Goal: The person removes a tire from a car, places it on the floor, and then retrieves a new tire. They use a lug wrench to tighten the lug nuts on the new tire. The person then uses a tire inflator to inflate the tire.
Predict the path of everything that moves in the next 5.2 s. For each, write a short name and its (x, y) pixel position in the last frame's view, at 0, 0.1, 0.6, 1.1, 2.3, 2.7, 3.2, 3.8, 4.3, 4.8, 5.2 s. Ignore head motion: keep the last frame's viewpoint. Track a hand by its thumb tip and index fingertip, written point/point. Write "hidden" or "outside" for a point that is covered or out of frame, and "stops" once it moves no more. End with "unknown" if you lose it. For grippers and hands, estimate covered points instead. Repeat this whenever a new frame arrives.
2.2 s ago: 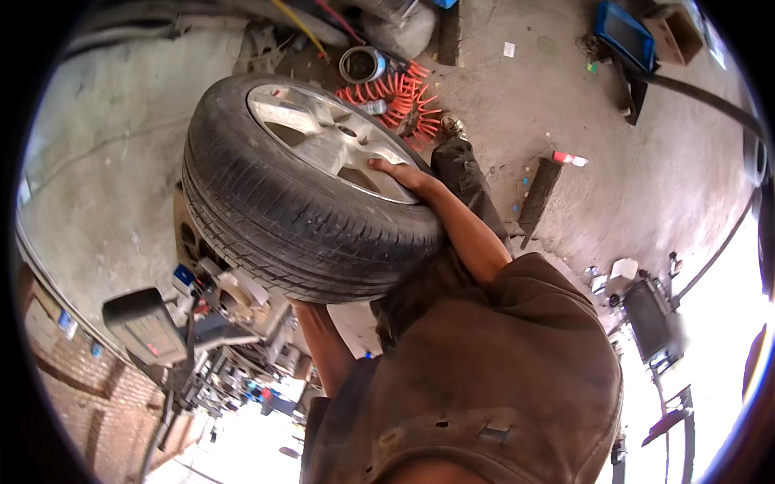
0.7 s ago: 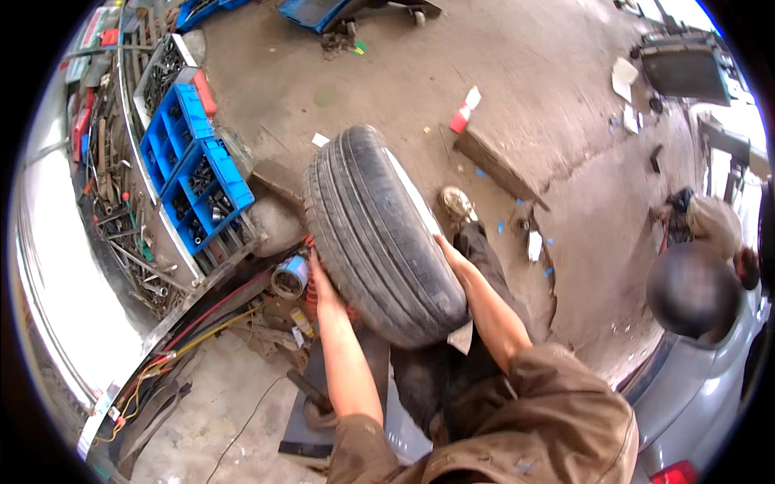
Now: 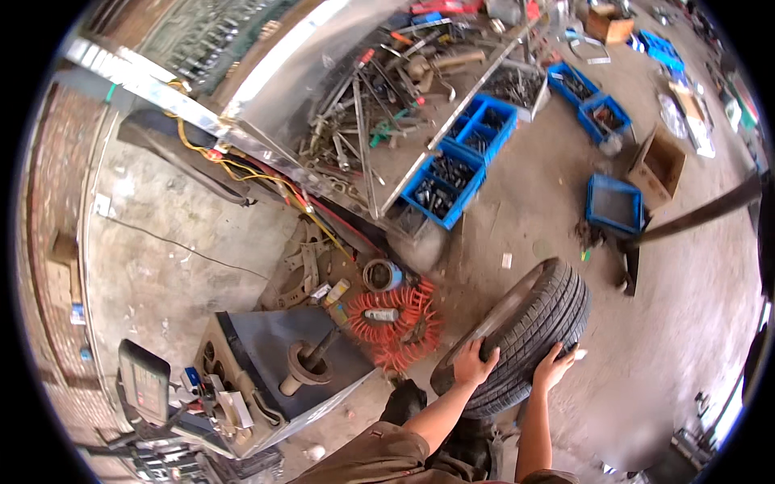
car tire on silver alloy wheel: (515, 339) (515, 335) (521, 313) (548, 304) (545, 303) (565, 307) (544, 295) (545, 297) (539, 295) (531, 291) (529, 292)
round silver wheel center cap: (269, 29) (269, 29) (269, 29) (381, 5) hidden (557, 326) (542, 316) (541, 320) (534, 321) stops
left hand: (499, 351)/(483, 339) (505, 334)/(487, 326) (363, 59)/(351, 52) (382, 23)/(366, 20) (512, 283)/(519, 266) (546, 296)/(554, 274) (532, 286)/(539, 263) (527, 288)/(533, 265) (519, 287)/(525, 261) (515, 280)/(520, 255) (513, 277)/(519, 253)
right hand: (556, 348)/(574, 346) (546, 337)/(565, 326) (539, 300)/(562, 286) (547, 299)/(571, 284) (596, 280)/(594, 279) (553, 318)/(552, 322) (539, 314)/(541, 312) (550, 320)/(539, 312) (537, 317)/(529, 315) (534, 322)/(534, 316) (534, 323)/(535, 317)

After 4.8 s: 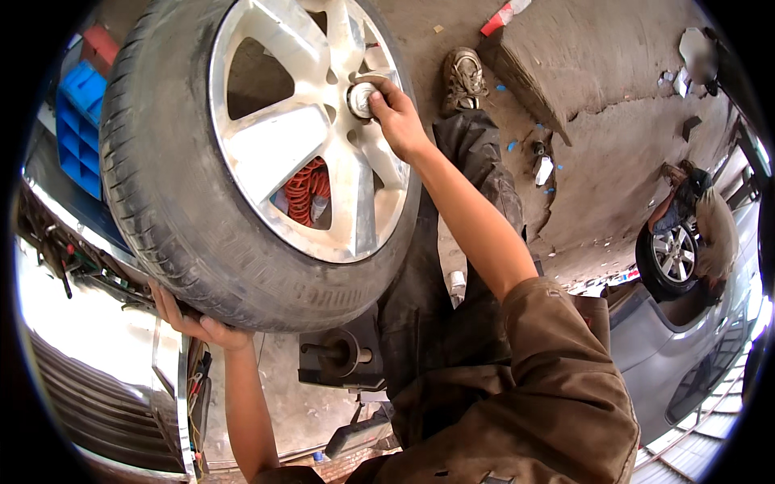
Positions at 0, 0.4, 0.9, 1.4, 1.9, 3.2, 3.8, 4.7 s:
car tire on silver alloy wheel: (260, 157) (260, 169) (262, 182) (275, 186) (278, 173) (265, 184) (260, 190) (268, 165)
left hand: (208, 319)/(164, 284) (203, 317)/(162, 281) (212, 324)/(168, 290) (233, 331)/(184, 295) (227, 326)/(182, 294) (223, 332)/(182, 306) (221, 330)/(176, 312) (231, 329)/(187, 297)
right hand: (367, 94)/(358, 83) (371, 91)/(360, 81) (362, 85)/(363, 74) (368, 80)/(368, 79) (359, 85)/(355, 81) (358, 55)/(353, 44) (349, 57)/(361, 44) (359, 53)/(369, 51)

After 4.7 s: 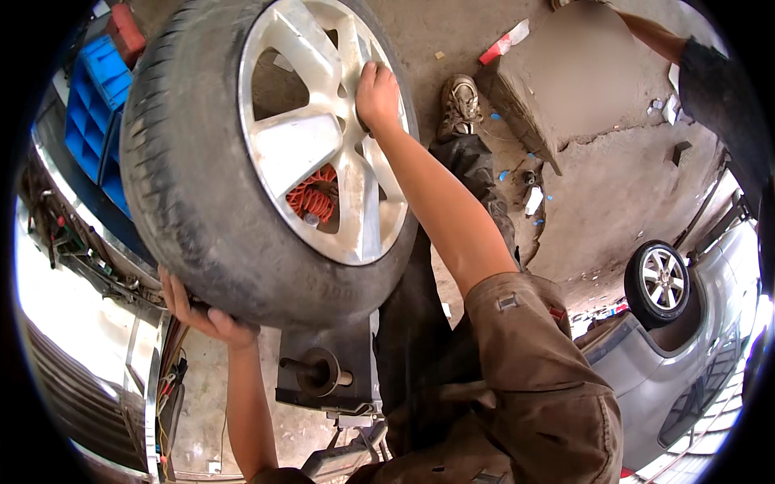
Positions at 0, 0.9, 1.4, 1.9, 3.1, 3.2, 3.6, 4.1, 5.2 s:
car tire on silver alloy wheel: (272, 157) (255, 182) (350, 182) (353, 192) (358, 154) (338, 144) (370, 141) (366, 183) (372, 224)
left hand: (213, 314)/(172, 274) (202, 245)/(155, 213) (325, 239)/(264, 220) (314, 255)/(219, 264) (331, 183)/(271, 204) (308, 184)/(254, 207) (334, 189)/(289, 216) (375, 235)/(311, 260) (410, 266)/(350, 283)
right hand: (368, 68)/(377, 69) (322, 188)/(370, 116) (419, 204)/(462, 119) (424, 255)/(485, 175) (549, 307)/(543, 298) (533, 302)/(526, 293) (500, 299)/(497, 295) (586, 290)/(582, 280) (591, 262)/(590, 248)

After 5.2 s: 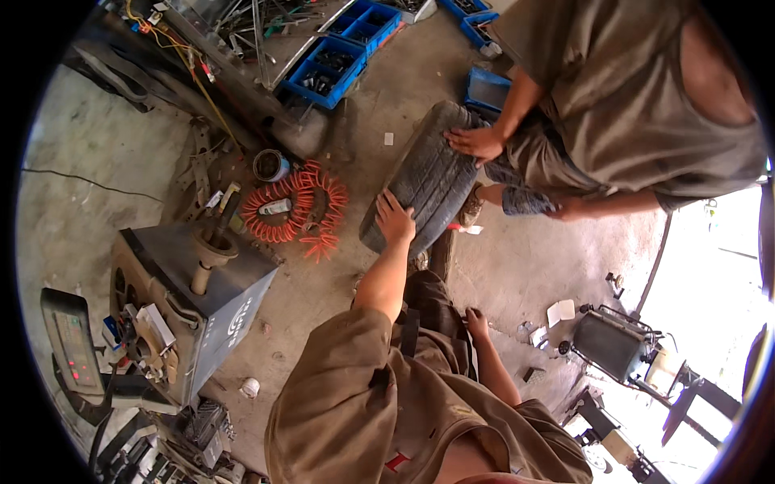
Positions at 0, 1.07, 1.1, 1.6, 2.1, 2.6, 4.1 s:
car tire on silver alloy wheel: (424, 179) (288, 231) stops
left hand: (411, 208)/(384, 190) (223, 236)/(206, 228) (225, 236)/(207, 227) (224, 238)/(206, 226) (219, 238)/(208, 225) (224, 167)/(205, 170) unknown
right hand: (465, 307)/(464, 307) (398, 251)/(398, 251) (411, 246)/(410, 245) (341, 233)/(350, 234) (357, 222)/(363, 224) (409, 146)/(412, 156) unknown

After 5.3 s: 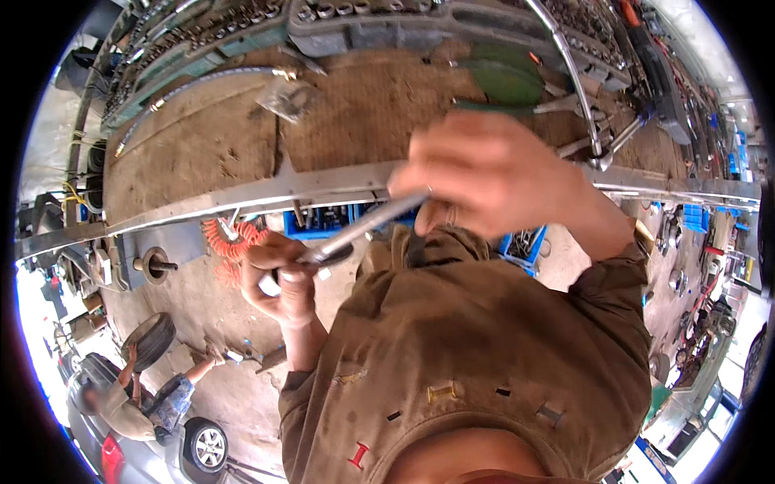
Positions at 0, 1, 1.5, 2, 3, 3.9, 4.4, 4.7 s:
large chrome ratchet wrench: (312, 263) (278, 283) (271, 281) (274, 282) (305, 229) (537, 183) (443, 128) (276, 347)
chrome socket extension bar: (369, 223) (256, 237) (249, 235) (251, 239) (308, 186) (643, 112) (562, 41) outside
short chrome socket: hidden outside (312, 1) (313, 11) hidden hidden hidden hidden
left hand: (296, 272)/(288, 258) (226, 280)/(236, 277) (220, 278)/(228, 268) (217, 281)/(226, 271) (261, 230)/(285, 180) (672, 246)/(646, 115) (543, 176)/outside (144, 398)/(40, 309)
right hand: (419, 215)/(422, 184) (326, 2)/outside (323, 5)/(300, 3) (331, 11)/(321, 6) (357, 165)/(326, 138) (602, 86)/(641, 43) (551, 32)/outside unknown

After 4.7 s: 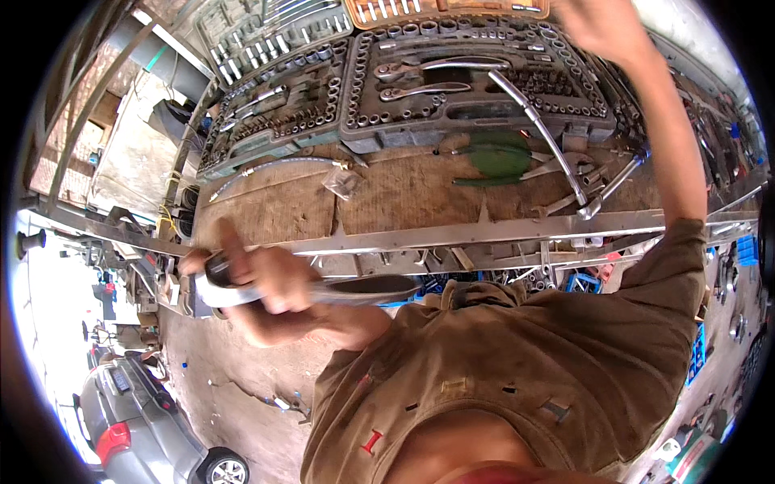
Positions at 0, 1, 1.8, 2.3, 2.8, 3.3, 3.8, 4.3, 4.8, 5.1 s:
large chrome ratchet wrench: (303, 290) (427, 67) (433, 68) (443, 66) stops
chrome socket extension bar: (443, 90) (465, 38) (475, 51) (547, 139) (563, 169) (657, 197) (608, 185) (591, 177) (612, 179) hidden
long chrome wrench with extension and blue grip: (556, 151) (556, 151) (556, 151) (582, 195) (588, 215) (639, 169) (591, 164) (573, 176) (589, 185) (581, 192)
chrome socket: (498, 79) (498, 79) (498, 79) (522, 99) (397, 71) (309, 69) (256, 75) hidden hidden hidden
left hand: (233, 284)/(204, 231) (386, 67)/(376, 68) (390, 82)/(382, 74) (503, 113)/(519, 87) (539, 145)/(544, 132) (267, 30)/(270, 26) (257, 80)/(261, 67) (271, 94)/(272, 86) (286, 83)/(290, 78) (260, 86)/(262, 74)
right hand: (528, 15)/outside (457, 52)/(456, 55) (475, 57)/(489, 53) (546, 142)/(558, 131) (556, 174)/(558, 145) (632, 181)/(630, 159) (597, 179)/(591, 155) (600, 187)/(589, 158) (609, 178)/(600, 158) (614, 191)/(621, 185)

